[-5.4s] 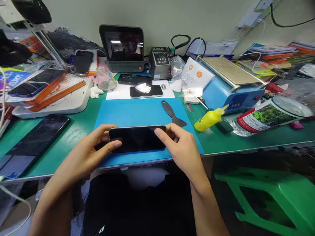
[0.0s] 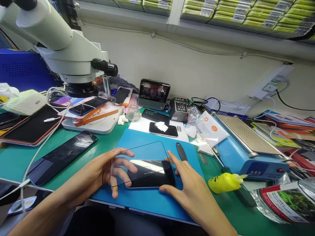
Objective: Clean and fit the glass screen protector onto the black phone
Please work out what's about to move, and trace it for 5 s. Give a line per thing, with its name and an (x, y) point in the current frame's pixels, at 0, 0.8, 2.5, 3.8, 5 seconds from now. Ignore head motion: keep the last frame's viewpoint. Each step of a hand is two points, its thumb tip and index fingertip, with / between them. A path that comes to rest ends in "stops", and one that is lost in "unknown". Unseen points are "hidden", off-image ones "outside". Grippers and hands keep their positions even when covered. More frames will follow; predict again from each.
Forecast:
black phone with silver frame: (149, 174) (146, 148) stops
glass screen protector: (138, 165) (138, 175) (143, 187) (148, 183) (149, 184)
yellow squeeze bottle: (225, 183) (225, 183) (225, 183) (191, 206) (217, 206)
left hand: (123, 149)/(132, 156) (129, 152)/(136, 163) (127, 200)/(128, 170) (136, 192)/(139, 161) (134, 189)/(139, 161)
right hand: (162, 184)/(167, 151) (156, 155)/(160, 135) (233, 196)/(239, 190) (194, 211)/(188, 193) (223, 213)/(215, 188)

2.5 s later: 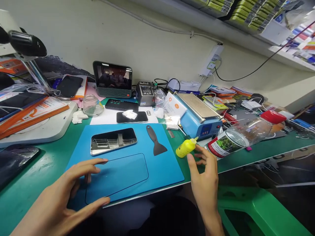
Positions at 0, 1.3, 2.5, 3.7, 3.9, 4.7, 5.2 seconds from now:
glass screen protector: (117, 178) (121, 172) (123, 173) (121, 172) (120, 170) (119, 177) (119, 174)
yellow squeeze bottle: (186, 148) (162, 174) (181, 166) (193, 149) stops
small white cleaning wipe: (130, 115) (130, 115) (130, 115) (130, 114) (131, 120) (139, 162) (134, 161)
left hand: (101, 198)/(96, 169) (109, 186)/(107, 156) (107, 185)/(107, 156) (107, 182)/(110, 154) (108, 182)/(110, 154) (108, 190)/(115, 160) (104, 187)/(116, 157)
right hand: (191, 154)/(195, 148) (164, 178)/(158, 166) (184, 170)/(179, 153) (125, 109)/(127, 103) unknown

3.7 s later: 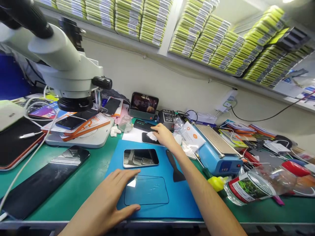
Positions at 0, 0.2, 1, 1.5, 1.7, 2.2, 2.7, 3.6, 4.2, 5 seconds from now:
glass screen protector: (146, 190) (146, 188) (143, 195) (143, 192) (144, 192) (144, 193) (144, 193) (144, 194) stops
small white cleaning wipe: (152, 136) (153, 142) (161, 184) (156, 183) (156, 181) (155, 183) (156, 177) (155, 178) (160, 200) (155, 194)
left hand: (133, 198)/(140, 171) (134, 198)/(140, 171) (131, 206)/(142, 177) (129, 202)/(142, 175) (130, 202)/(143, 175) (137, 207)/(142, 177) (138, 207)/(142, 178) stops

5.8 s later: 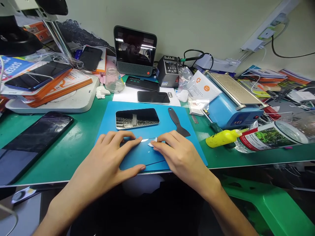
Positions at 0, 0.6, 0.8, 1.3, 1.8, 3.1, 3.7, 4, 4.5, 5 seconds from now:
small white cleaning wipe: (153, 143) (154, 137) (147, 140) (152, 162) (146, 143) (161, 144) (164, 154) (168, 164) (156, 144) (158, 155)
right hand: (157, 147)/(151, 144) (158, 140)/(154, 138) (150, 142)/(145, 140) (160, 167)/(151, 164) (149, 146)/(145, 144) (165, 144)/(159, 141) (174, 158)/(165, 155) (178, 170)/(169, 166) (162, 145)/(156, 144) (168, 161)/(160, 165)

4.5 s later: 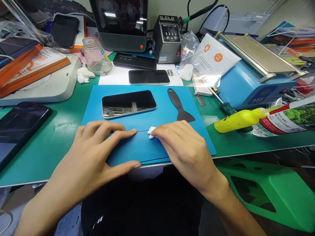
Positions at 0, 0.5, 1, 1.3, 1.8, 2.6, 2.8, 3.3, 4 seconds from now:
small white cleaning wipe: (152, 132) (155, 145) (157, 131) (136, 135) (145, 161) (136, 153) (141, 166) (126, 137) (116, 139)
left hand: (136, 158)/(134, 133) (136, 159)/(134, 132) (131, 162)/(133, 131) (126, 160)/(124, 131) (126, 160)/(123, 133) (124, 161)/(123, 131) (124, 161)/(122, 130) (124, 160)/(115, 123) (125, 164)/(113, 121)
right hand: (159, 133)/(152, 133) (167, 151)/(157, 157) (170, 130)/(165, 133) (145, 134)/(138, 140) (160, 167)/(150, 181) (145, 160)/(140, 174) (155, 167)/(145, 181) (135, 137)/(128, 147) (131, 138)/(119, 145)

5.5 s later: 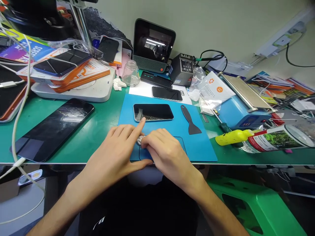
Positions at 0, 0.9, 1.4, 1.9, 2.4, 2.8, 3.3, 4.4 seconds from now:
small white cleaning wipe: (140, 140) (152, 140) (165, 149) (150, 152) (185, 145) (163, 140) (183, 164) (195, 148)
left hand: (149, 158)/(148, 118) (149, 157)/(149, 123) (150, 158)/(149, 122) (150, 156)/(149, 121) (148, 157)/(150, 125) (150, 157)/(152, 133) (148, 157)/(150, 134) (145, 160)/(147, 136)
right hand: (149, 141)/(144, 150) (159, 142)/(153, 148) (171, 147)/(170, 153) (159, 153)/(151, 159) (192, 147)/(193, 150) (174, 142)/(165, 147) (194, 166)/(187, 170) (201, 151)/(199, 152)

